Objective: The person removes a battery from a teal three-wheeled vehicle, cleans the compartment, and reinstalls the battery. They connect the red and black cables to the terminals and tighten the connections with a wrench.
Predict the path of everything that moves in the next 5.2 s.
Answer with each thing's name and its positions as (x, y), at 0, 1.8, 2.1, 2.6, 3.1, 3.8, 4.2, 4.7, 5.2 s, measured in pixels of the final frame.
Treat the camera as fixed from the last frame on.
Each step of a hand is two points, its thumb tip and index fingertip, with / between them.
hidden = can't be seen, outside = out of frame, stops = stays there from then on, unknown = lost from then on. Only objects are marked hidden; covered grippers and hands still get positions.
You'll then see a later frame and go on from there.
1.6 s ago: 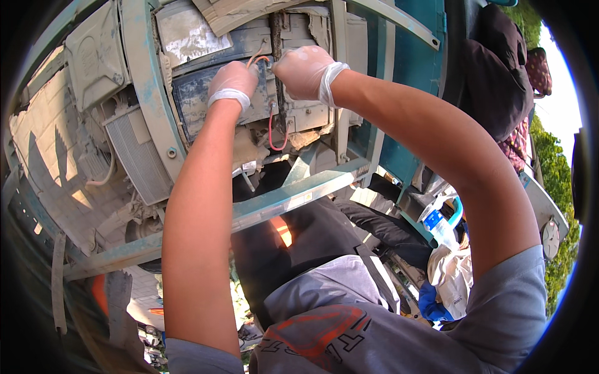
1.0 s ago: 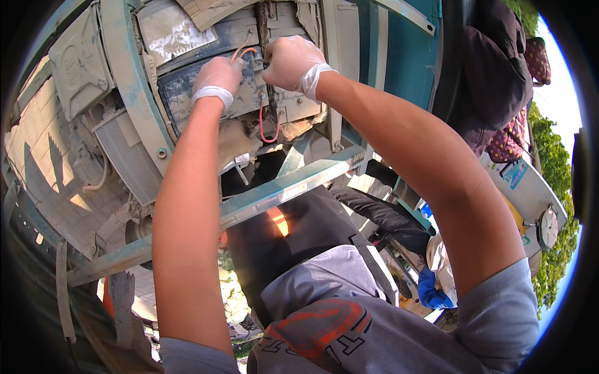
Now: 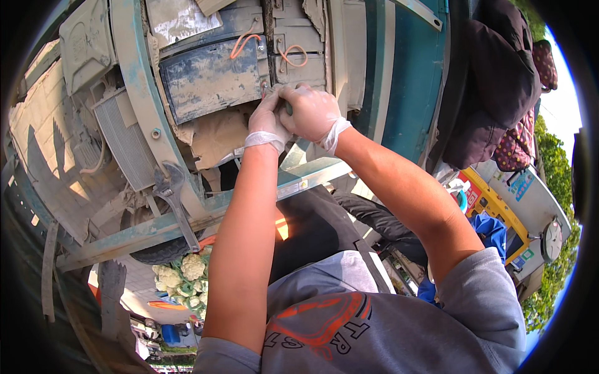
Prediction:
green-handled screwdriver: (286, 109) (273, 112) (277, 144) (300, 81) (311, 143) (228, 218) (214, 218) (222, 222) (223, 221)
folded cardboard piece: (213, 5) (213, 5) (213, 5) (213, 5) (213, 5) outside (210, 24) outside (199, 14)
left hand: (273, 90)/(281, 86) (270, 92)/(289, 89) (268, 114)/(281, 116) (298, 95)/(291, 89) (306, 115)/(318, 110) (203, 192)/(220, 202) (198, 194)/(208, 202) (211, 194)/(219, 207) (212, 191)/(220, 204)
right hand: (289, 109)/(289, 99) (282, 109)/(284, 101) (328, 73)/(330, 69) (311, 52)/(307, 48) (331, 128)/(326, 118) (264, 11)/(262, 14) (254, 27)/(255, 32) outside (215, 1)/outside

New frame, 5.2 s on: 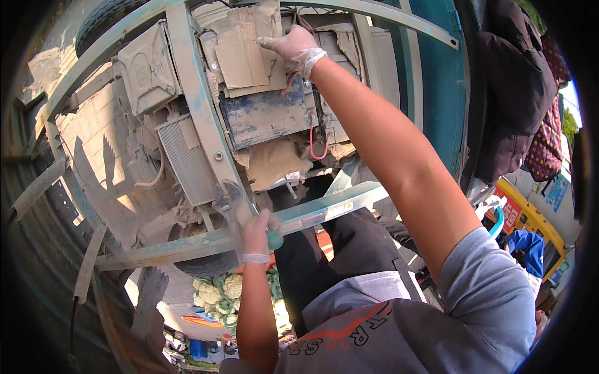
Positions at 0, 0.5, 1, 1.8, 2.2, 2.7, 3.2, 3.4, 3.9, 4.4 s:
green-handled screwdriver: (273, 238) (273, 238) (279, 227) (276, 179) (275, 184) (275, 184) (274, 185) (273, 184) stops
folded cardboard piece: (248, 52) (243, 55) (244, 55) (245, 54) (248, 96) (260, 86) stops
teal metal hold-down bar: (367, 8) (367, 8) (367, 8) (367, 8) (367, 8) (367, 8) (367, 8) (366, 3) (343, 87) (270, 103)
dusty cable with white tag: (291, 178) (291, 178) (290, 177) (288, 144) stops
left hand: (264, 210)/(271, 223) (264, 210)/(272, 219) (272, 201)/(276, 197) (263, 153)/(265, 162) stops
right hand: (260, 41)/(286, 32) (261, 49)/(279, 39) (291, 171)/(291, 177) (284, 95)/(297, 85) (262, 113)/(269, 111) (279, 102)/(295, 101) (337, 68)/(352, 57) (417, 33)/(421, 7) (355, 161)/(366, 141) (283, 156)/(294, 138)

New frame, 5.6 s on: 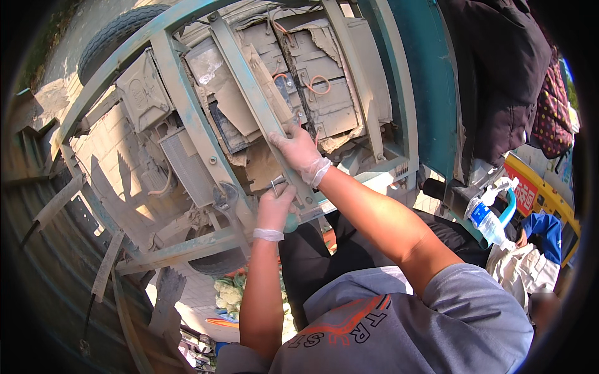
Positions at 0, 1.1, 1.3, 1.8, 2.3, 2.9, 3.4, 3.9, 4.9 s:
green-handled screwdriver: (289, 222) (282, 183) (283, 180) (280, 223) (270, 178) (282, 223) (268, 209) (271, 213) (268, 186)
teal metal hold-down bar: (257, 105) (260, 110) (260, 108) (256, 118) (254, 109) stops
left hand: (293, 187)/(296, 193) (303, 181)/(302, 182) (307, 180)/(303, 179) (293, 191)/(292, 192) (287, 176)/(285, 185) (273, 198)/(275, 202) (272, 180)/(277, 186) (284, 184)/(286, 192) (282, 186)/(279, 192)
right hand: (269, 134)/(276, 132) (281, 123)/(274, 129) (281, 123)/(283, 128) (235, 70)/(244, 70) (277, 137)/(285, 130) (288, 175)/(293, 174) (284, 180)/(283, 174) (283, 177)/(281, 170) (288, 183)/(289, 171)

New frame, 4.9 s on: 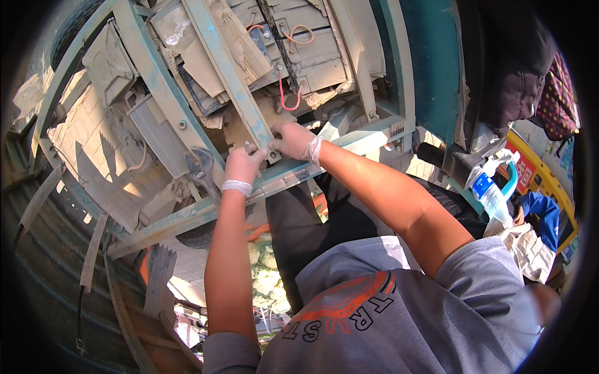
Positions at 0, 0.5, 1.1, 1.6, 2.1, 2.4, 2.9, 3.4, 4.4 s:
green-handled screwdriver: (248, 149) (247, 136) (249, 150) (254, 154) (255, 158) (254, 158) (257, 154) (260, 156) (246, 124)
small metal nut: (182, 124) (182, 124) (182, 124) (182, 124) (182, 124) (182, 124) (182, 124) (177, 120) (272, 152)
left hand: (264, 149)/(261, 155) (263, 141)/(254, 145) (255, 114)/(243, 126) (253, 112)/(251, 129) (256, 117)/(257, 128) (256, 118)/(257, 131) (258, 117)/(254, 129) (262, 122)/(250, 101) (263, 132)/(247, 134)
right hand: (271, 145)/(272, 132) (270, 143)/(275, 134) (266, 135)/(273, 125) (263, 67)/(269, 64) (258, 73)/(267, 65) (255, 77)/(264, 72) (248, 71)/(268, 67) (191, 121)/(186, 115) (275, 161)/(275, 153)

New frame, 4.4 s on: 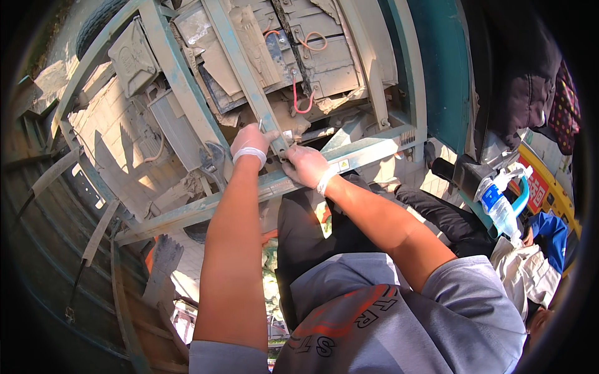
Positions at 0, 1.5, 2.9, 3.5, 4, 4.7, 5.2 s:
green-handled screwdriver: (261, 125) (249, 121) (255, 119) (254, 118) (252, 117) (256, 116) (259, 116)
teal metal hold-down bar: (241, 67) (240, 74) (245, 74) (249, 82) (248, 83) (246, 78) (246, 77)
right hand: (286, 163)/(286, 155) (276, 160)/(282, 153) (278, 161)/(285, 148) (285, 158)/(285, 148) (289, 157)/(281, 141) (294, 157)/(280, 140) (280, 137)/(289, 132)

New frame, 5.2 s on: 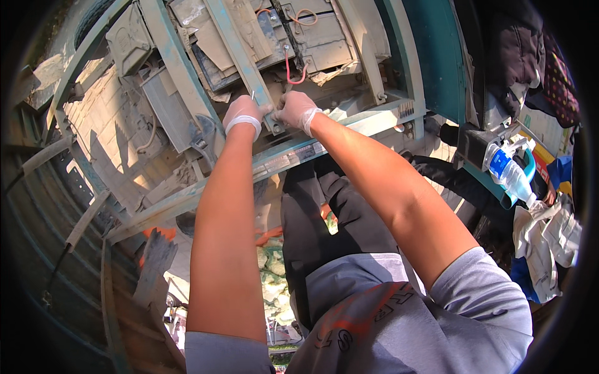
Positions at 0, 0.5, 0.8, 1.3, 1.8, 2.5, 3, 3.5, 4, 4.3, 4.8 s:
teal metal hold-down bar: (239, 54) (237, 46) (238, 52) (239, 51) (239, 53) (233, 40) (246, 46) stops
adjustable wrench: (207, 142) (207, 142) (207, 142) (207, 142) (207, 142) (207, 142) (210, 156) (201, 157) (208, 182) (258, 199) (333, 176)
left hand: (270, 109)/(252, 113) (272, 112)/(254, 113) (271, 113)/(253, 114) (269, 113)/(252, 114) (268, 112)/(251, 113) (269, 111)/(251, 113) (225, 163)/(205, 173) (209, 153)/(202, 164) (215, 174)/(201, 175) (258, 193)/(239, 195) (326, 191)/(305, 179)
right hand: (274, 117)/(284, 113) (275, 120)/(286, 114) (283, 136)/(280, 124) (284, 132)/(286, 128) (282, 137)/(284, 129) (285, 136)/(287, 126) (356, 182)/(353, 165) (386, 211)/(383, 202) (406, 238)/(402, 235) (373, 265)/(367, 263) (406, 262)/(400, 256)

